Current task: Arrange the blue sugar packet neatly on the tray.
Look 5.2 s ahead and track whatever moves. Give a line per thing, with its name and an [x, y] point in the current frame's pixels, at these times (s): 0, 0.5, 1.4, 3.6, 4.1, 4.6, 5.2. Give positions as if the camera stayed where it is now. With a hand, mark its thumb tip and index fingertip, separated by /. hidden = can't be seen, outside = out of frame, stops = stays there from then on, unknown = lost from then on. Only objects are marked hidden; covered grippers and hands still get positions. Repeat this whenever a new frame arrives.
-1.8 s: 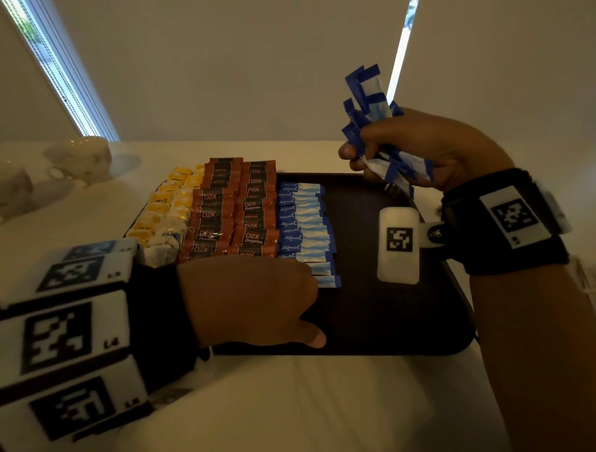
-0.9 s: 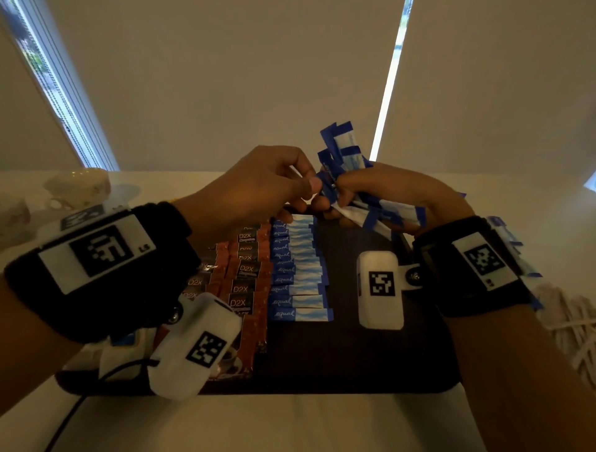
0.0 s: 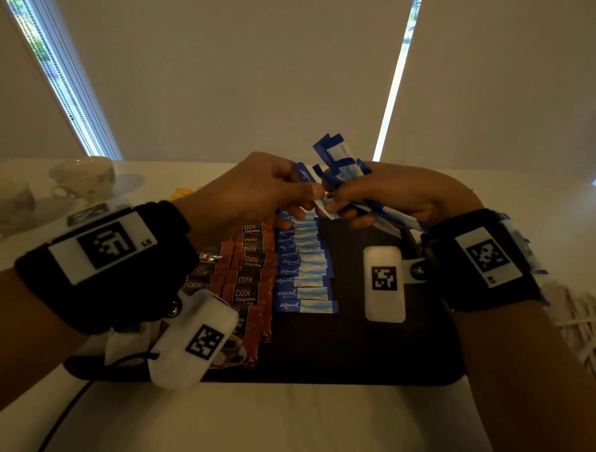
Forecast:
bunch of blue sugar packets: [354, 177] [372, 177] [374, 173] [368, 173] [364, 175] [352, 183] [356, 179]
blue sugar packet: [315, 189] [319, 205] [317, 321] hidden hidden [305, 315] [305, 315]
left hand: [324, 185]/[322, 188] [305, 190]/[310, 198] [338, 305]/[330, 306] unknown
right hand: [326, 205]/[328, 201] [340, 202]/[337, 197] [340, 192]/[344, 195] [334, 195]/[334, 191] [331, 197]/[331, 195] [319, 208]/[329, 206] [317, 197]/[323, 204]

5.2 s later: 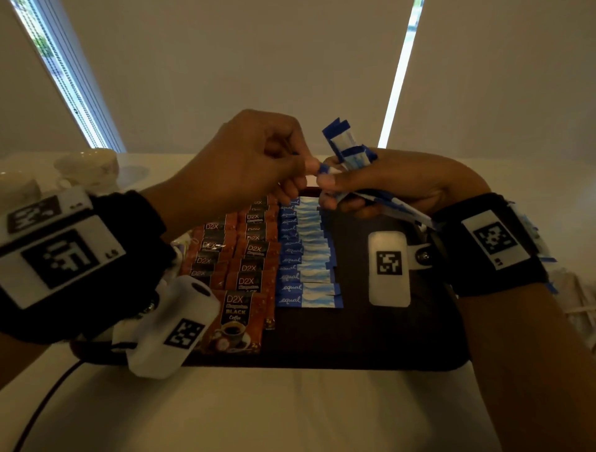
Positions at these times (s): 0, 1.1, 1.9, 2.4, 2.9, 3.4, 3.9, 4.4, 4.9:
bunch of blue sugar packets: [359, 163] [390, 138] [383, 144] [381, 145] [356, 169] [364, 169] [373, 163] [382, 151] [377, 153]
blue sugar packet: [330, 173] [326, 299] [329, 327] [321, 317] [312, 319] stops
blue sugar packet: hidden hidden hidden hidden hidden [321, 178] [323, 184] [330, 294] [309, 337]
left hand: [314, 163]/[310, 165] [321, 262]/[317, 265] [339, 315]/[346, 290] [321, 309]/[319, 294] [358, 147]/[346, 132] [314, 169]/[316, 164] [308, 210]/[300, 200] [310, 296]/[323, 281] [315, 316]/[315, 309]
right hand: [320, 182]/[325, 189] [345, 151]/[373, 158] [339, 157]/[367, 163] [341, 158]/[366, 164] [317, 195]/[332, 201] [329, 169]/[338, 196] [338, 166]/[343, 192] [346, 152]/[350, 181] [342, 155]/[351, 183]

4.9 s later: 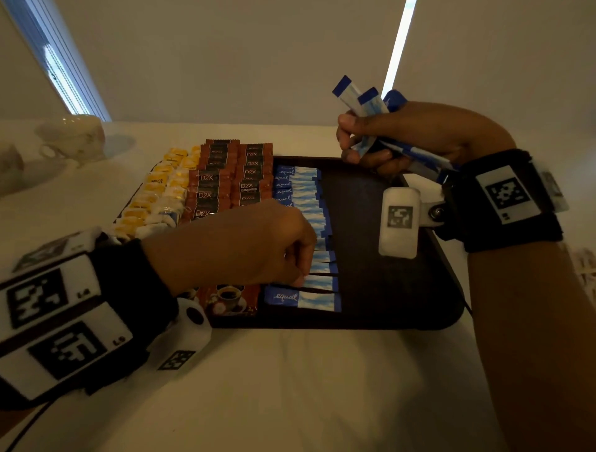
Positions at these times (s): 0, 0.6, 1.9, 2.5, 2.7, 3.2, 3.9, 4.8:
bunch of blue sugar packets: [374, 114] [372, 115] [371, 117] [351, 138] [353, 143] [371, 153] [412, 123] [407, 123]
blue sugar packet: [304, 299] [315, 287] [305, 296] [300, 293] stops
blue sugar packet: hidden hidden hidden [318, 123] [321, 142] [331, 165] [310, 261] [298, 305]
left hand: [309, 280]/[309, 274] [312, 289]/[315, 272] [327, 288]/[335, 225] [330, 99]/[320, 84] [332, 110]/[320, 135] [312, 162]/[322, 161] [300, 243]/[300, 240] [335, 289]/[345, 275]
right hand: [338, 116]/[347, 146] [337, 118]/[347, 148] [333, 121]/[344, 150] [314, 154]/[329, 172] [315, 162]/[331, 181] [336, 173]/[355, 192] [371, 124]/[393, 147] [369, 124]/[387, 146]

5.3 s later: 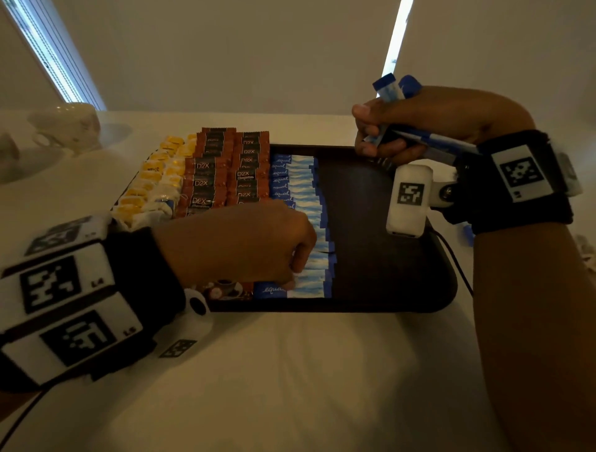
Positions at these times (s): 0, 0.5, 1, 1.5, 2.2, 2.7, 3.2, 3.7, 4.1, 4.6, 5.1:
bunch of blue sugar packets: [393, 107] [347, 115] [345, 107] [338, 112] [321, 67] [310, 84] [304, 87] [274, 66] [250, 54] [271, 70] [246, 57]
blue sugar packet: hidden hidden hidden hidden hidden hidden hidden [362, 154] [386, 152] [388, 150] [375, 150]
left hand: [305, 280]/[304, 268] [341, 83]/[328, 144] [322, 137]/[327, 146] [300, 106]/[306, 127] [287, 46]/[296, 92] [306, 37]/[305, 70] [323, 85]/[307, 96] [290, 58]/[295, 64] [272, 54]/[270, 60] [296, 75]/[289, 97] [274, 64]/[280, 81]
right hand: [352, 108]/[374, 134] [322, 69]/[321, 94] [341, 62]/[328, 77] [340, 65]/[324, 79] [290, 64]/[296, 98] [306, 33]/[285, 98] [304, 34]/[262, 102] [295, 93]/[296, 113] [317, 116]/[314, 134] [295, 111]/[307, 121] [320, 90]/[313, 99]

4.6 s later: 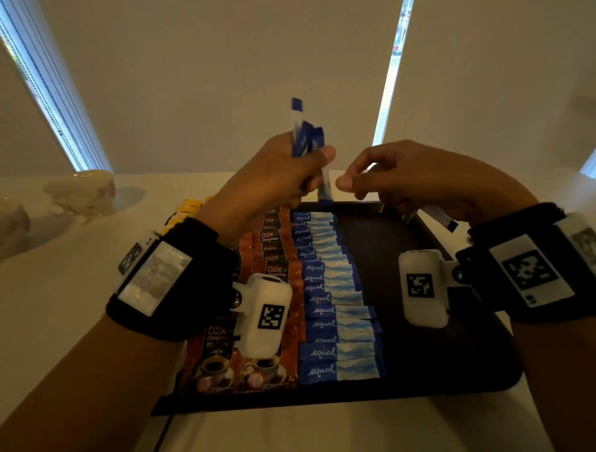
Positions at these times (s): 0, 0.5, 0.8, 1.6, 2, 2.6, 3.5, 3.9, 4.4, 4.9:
bunch of blue sugar packets: [307, 142] [282, 131] [279, 114] [264, 92] [276, 106] [305, 159] [277, 140] [271, 135] [269, 125] [273, 128]
blue sugar packet: hidden [325, 143] [351, 179] [311, 214] [312, 213] [312, 213] [312, 213] [312, 213] hidden hidden
blue sugar packet: [433, 214] [412, 212] [441, 217] [380, 212] [378, 207] [348, 213] [320, 180] [324, 176] [319, 216] [314, 219]
left hand: [332, 146]/[326, 165] [309, 136]/[314, 150] [298, 105]/[304, 132] [285, 85]/[289, 116] [292, 105]/[300, 127] [317, 185]/[309, 189] [305, 169]/[301, 169] [298, 153]/[295, 162] [296, 141]/[296, 153] [298, 135]/[294, 146]
right hand: [335, 180]/[341, 186] [351, 157]/[345, 165] [379, 189]/[378, 193] [339, 216]/[342, 221] [322, 194]/[335, 201] [321, 97]/[306, 176] [338, 175]/[332, 172] [350, 168]/[347, 170] [345, 218]/[344, 218] [331, 221]/[338, 223]

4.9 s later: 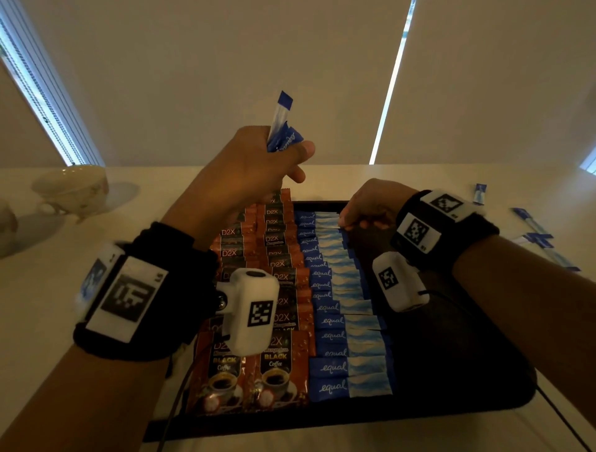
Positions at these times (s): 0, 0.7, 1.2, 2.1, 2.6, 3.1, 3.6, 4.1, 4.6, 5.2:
bunch of blue sugar packets: [283, 130] [299, 155] [287, 126] [275, 126] [288, 143] [297, 141] [298, 150] [292, 146] [315, 149] [311, 139]
blue sugar packet: hidden [317, 147] [323, 161] [326, 220] [317, 219] stops
left hand: [310, 139]/[304, 149] [325, 163]/[326, 179] [318, 137]/[319, 154] [286, 122]/[295, 144] [288, 140]/[299, 151] [300, 119]/[319, 121] [298, 108]/[329, 122] [300, 90]/[339, 95] [321, 108]/[336, 140] [309, 108]/[330, 124]
right hand: [338, 224]/[344, 225] [318, 149]/[317, 156] [327, 127]/[324, 146] [354, 225]/[358, 226] [333, 209]/[350, 215] [312, 142]/[293, 163] [307, 175]/[297, 182] [332, 139]/[314, 142] [332, 124]/[337, 133] [322, 152]/[314, 164]

